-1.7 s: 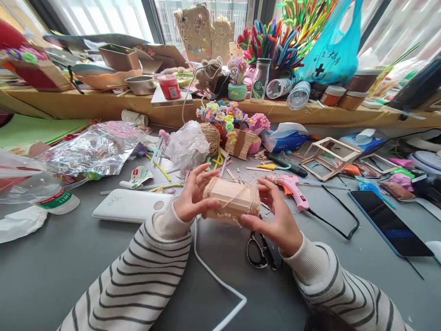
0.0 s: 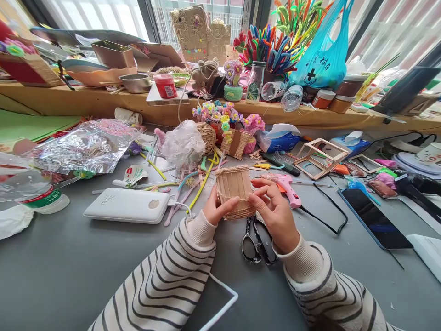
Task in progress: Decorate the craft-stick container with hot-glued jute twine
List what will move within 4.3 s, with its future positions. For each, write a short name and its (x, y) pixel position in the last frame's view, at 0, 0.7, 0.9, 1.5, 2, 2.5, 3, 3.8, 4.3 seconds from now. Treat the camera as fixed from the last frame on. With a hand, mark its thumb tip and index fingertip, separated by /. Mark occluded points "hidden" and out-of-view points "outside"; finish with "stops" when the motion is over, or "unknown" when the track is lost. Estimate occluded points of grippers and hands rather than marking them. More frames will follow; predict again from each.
twine-wrapped craft-stick container: (235, 191) (230, 189) (229, 189) (228, 185) (234, 190) (222, 216) (223, 212) stops
left hand: (239, 198)/(235, 181) (231, 193)/(230, 179) (231, 192)/(229, 177) (227, 190)/(226, 178) (231, 194)/(229, 180) (193, 208)/(178, 191) (221, 221)/(210, 198) (227, 214)/(228, 199) (226, 215)/(229, 200)
right hand: (251, 196)/(252, 201) (264, 191)/(266, 197) (275, 184)/(275, 189) (280, 179)/(282, 175) (231, 220)/(251, 180) (234, 232)/(232, 191) (243, 219)/(243, 188) (269, 193)/(267, 186) (284, 187)/(287, 193)

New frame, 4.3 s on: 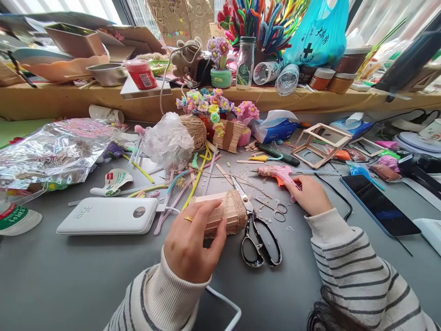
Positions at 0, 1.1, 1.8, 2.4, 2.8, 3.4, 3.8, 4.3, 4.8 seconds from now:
pink hot glue gun: (283, 176) (292, 172) (292, 168) (297, 175) (273, 185) (279, 190) (285, 186) stops
left hand: (220, 220)/(222, 203) (169, 194)/(169, 193) (173, 195)/(170, 194) (298, 287)/(311, 277) (301, 220)/(312, 243) (290, 226)/(303, 260) (282, 224)/(299, 256) (282, 220)/(289, 232) (274, 217)/(285, 236)
right hand: (284, 180)/(286, 185) (276, 183)/(288, 178) (284, 180)/(285, 185) (281, 183)/(291, 175) (268, 190)/(278, 184) (272, 191)/(271, 190) (278, 188)/(276, 192) (281, 187)/(278, 187) (277, 191)/(273, 188)

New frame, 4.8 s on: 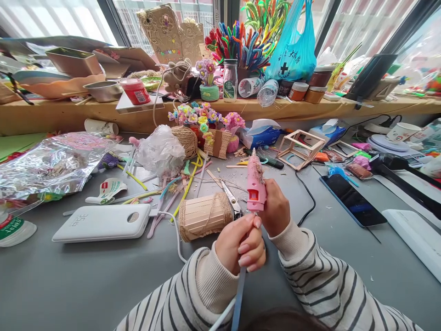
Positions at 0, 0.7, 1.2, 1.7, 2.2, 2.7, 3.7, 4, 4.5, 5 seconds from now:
pink hot glue gun: (256, 183) (256, 184) (254, 184) (253, 184) (263, 175) (275, 176) (260, 191) (259, 192) (258, 193) (256, 194)
left hand: (254, 214)/(260, 228) (261, 222)/(264, 239) (259, 219)/(259, 235) (258, 219)/(259, 234) (270, 225)/(275, 224) (201, 236)/(206, 232) (204, 241)/(211, 236) (203, 242)/(210, 232) (200, 241)/(209, 232) (200, 244)/(209, 233)
right hand: (259, 191)/(256, 190) (260, 190)/(257, 191) (256, 191)/(254, 189) (255, 191)/(253, 190) (263, 185)/(267, 173) (268, 186)/(272, 186) (253, 208)/(271, 209) (255, 208)/(271, 210) (254, 207)/(267, 208) (253, 207)/(265, 207)

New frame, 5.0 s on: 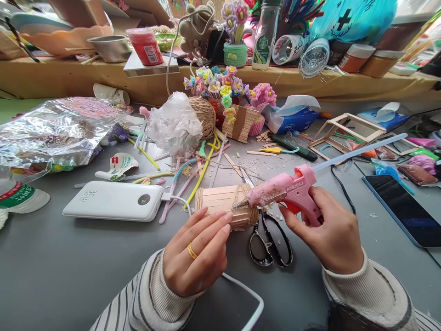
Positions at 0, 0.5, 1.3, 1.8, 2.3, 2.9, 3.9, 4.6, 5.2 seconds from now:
pink hot glue gun: (290, 189) (291, 188) (293, 188) (294, 188) (295, 187) (297, 186) (296, 185) (299, 187) (302, 187)
right hand: (284, 205)/(301, 208) (286, 203)/(301, 204) (296, 203)/(303, 206) (300, 203)/(305, 207) (304, 203)/(306, 208) (303, 201)/(305, 206) (299, 199)/(305, 205) (288, 200)/(303, 207) (285, 200)/(303, 201)

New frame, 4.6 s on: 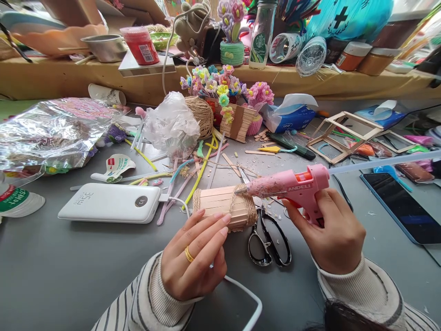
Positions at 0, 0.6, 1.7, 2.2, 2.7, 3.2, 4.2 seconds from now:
pink hot glue gun: (297, 187) (300, 187) (303, 172) stops
right hand: (286, 200)/(301, 207) (283, 200)/(301, 200) (295, 170)/(292, 166) (260, 207)/(236, 196) (257, 208)/(235, 197) (257, 207)/(235, 197) (260, 216)/(235, 204)

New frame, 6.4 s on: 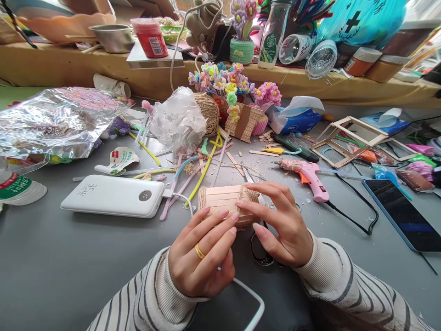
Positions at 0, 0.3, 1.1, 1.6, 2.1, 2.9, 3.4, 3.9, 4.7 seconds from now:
twine-wrapped craft-stick container: (229, 208) (230, 208) (230, 208) (229, 208) (224, 203) (273, 171) (260, 173) (236, 163) (235, 164)
left hand: (221, 246)/(237, 236) (221, 246)/(236, 236) (221, 247)/(236, 236) (215, 232)/(201, 199) (201, 226)/(190, 160) (252, 223)/(250, 173) (258, 214)/(249, 179) (246, 193)/(217, 174) (237, 192)/(211, 165)
right hand: (257, 227)/(239, 205) (253, 224)/(240, 201) (252, 216)/(241, 191) (246, 221)/(257, 170) (246, 244)/(283, 164) (267, 215)/(307, 162) (262, 212)/(280, 165) (301, 178)/(299, 180) (315, 176)/(305, 185)

